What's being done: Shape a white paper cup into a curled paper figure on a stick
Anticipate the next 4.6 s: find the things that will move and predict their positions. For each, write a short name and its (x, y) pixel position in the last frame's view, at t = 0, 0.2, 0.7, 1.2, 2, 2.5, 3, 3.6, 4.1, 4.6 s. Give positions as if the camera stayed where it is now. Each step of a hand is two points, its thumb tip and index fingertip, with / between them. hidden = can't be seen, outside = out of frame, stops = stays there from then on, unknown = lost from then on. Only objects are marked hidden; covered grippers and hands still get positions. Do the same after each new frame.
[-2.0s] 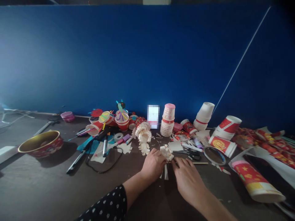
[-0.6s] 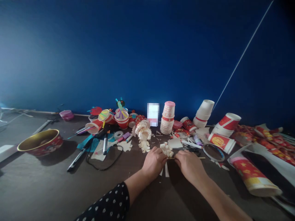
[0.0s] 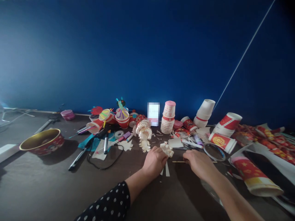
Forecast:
thin wooden stick: (183, 161) (182, 164) (201, 166) (201, 166) (177, 166) (178, 163) (203, 165) (198, 162) stops
left hand: (166, 156)/(166, 162) (165, 157)/(165, 161) (164, 157)/(165, 161) (163, 158)/(165, 160) (175, 176)/(170, 170) (170, 168)/(167, 170) (169, 167)/(166, 168) (166, 164)/(167, 167) stops
right hand: (190, 158)/(187, 164) (188, 160)/(186, 166) (170, 155)/(168, 159) (169, 156)/(166, 159) (182, 165)/(181, 168) (181, 163)/(181, 166) (175, 165)/(175, 169) (174, 166)/(171, 168) (174, 166)/(172, 168) (175, 168)/(170, 171)

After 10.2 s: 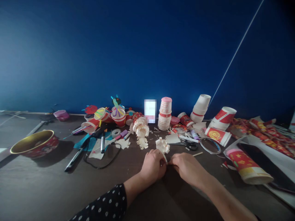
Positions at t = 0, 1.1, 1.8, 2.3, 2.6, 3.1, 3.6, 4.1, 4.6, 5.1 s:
thin wooden stick: (195, 155) (191, 156) (188, 155) (187, 154) (189, 153) (186, 153) (187, 153) (172, 156) (189, 154) (185, 154)
left hand: (162, 163)/(163, 166) (161, 162)/(163, 164) (160, 160)/(163, 163) (162, 159)/(163, 164) (163, 159)/(162, 165) (157, 161)/(162, 158) (161, 161)/(163, 161) (162, 158)/(162, 162) (163, 161)/(162, 165) (162, 158)/(160, 163)
right hand: (174, 164)/(170, 169) (173, 165)/(169, 168) (171, 163)/(167, 165) (169, 161)/(166, 163) (177, 164)/(164, 161) (172, 164)/(166, 164) (171, 163)/(165, 162) (179, 156)/(171, 157) (182, 164)/(175, 166) (179, 163)/(173, 163)

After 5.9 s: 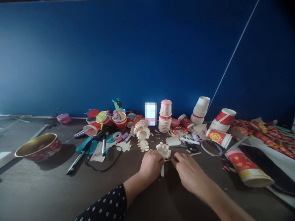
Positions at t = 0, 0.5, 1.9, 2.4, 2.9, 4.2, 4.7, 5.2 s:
thin wooden stick: (191, 155) (191, 155) (190, 154) (189, 154) (188, 154) (188, 154) (193, 153) (177, 157)
right hand: (179, 165)/(172, 163) (182, 168)/(174, 167) (176, 163)/(172, 164) (175, 164)/(169, 160) (177, 165)/(169, 159) (176, 163)/(169, 158) (171, 154)/(170, 160) (182, 154)/(181, 160)

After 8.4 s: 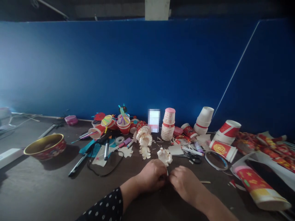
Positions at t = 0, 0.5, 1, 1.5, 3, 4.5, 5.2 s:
white curled paper cup figure: (165, 157) (170, 159) (167, 158) stops
thin wooden stick: (203, 182) (206, 188) (200, 175) stops

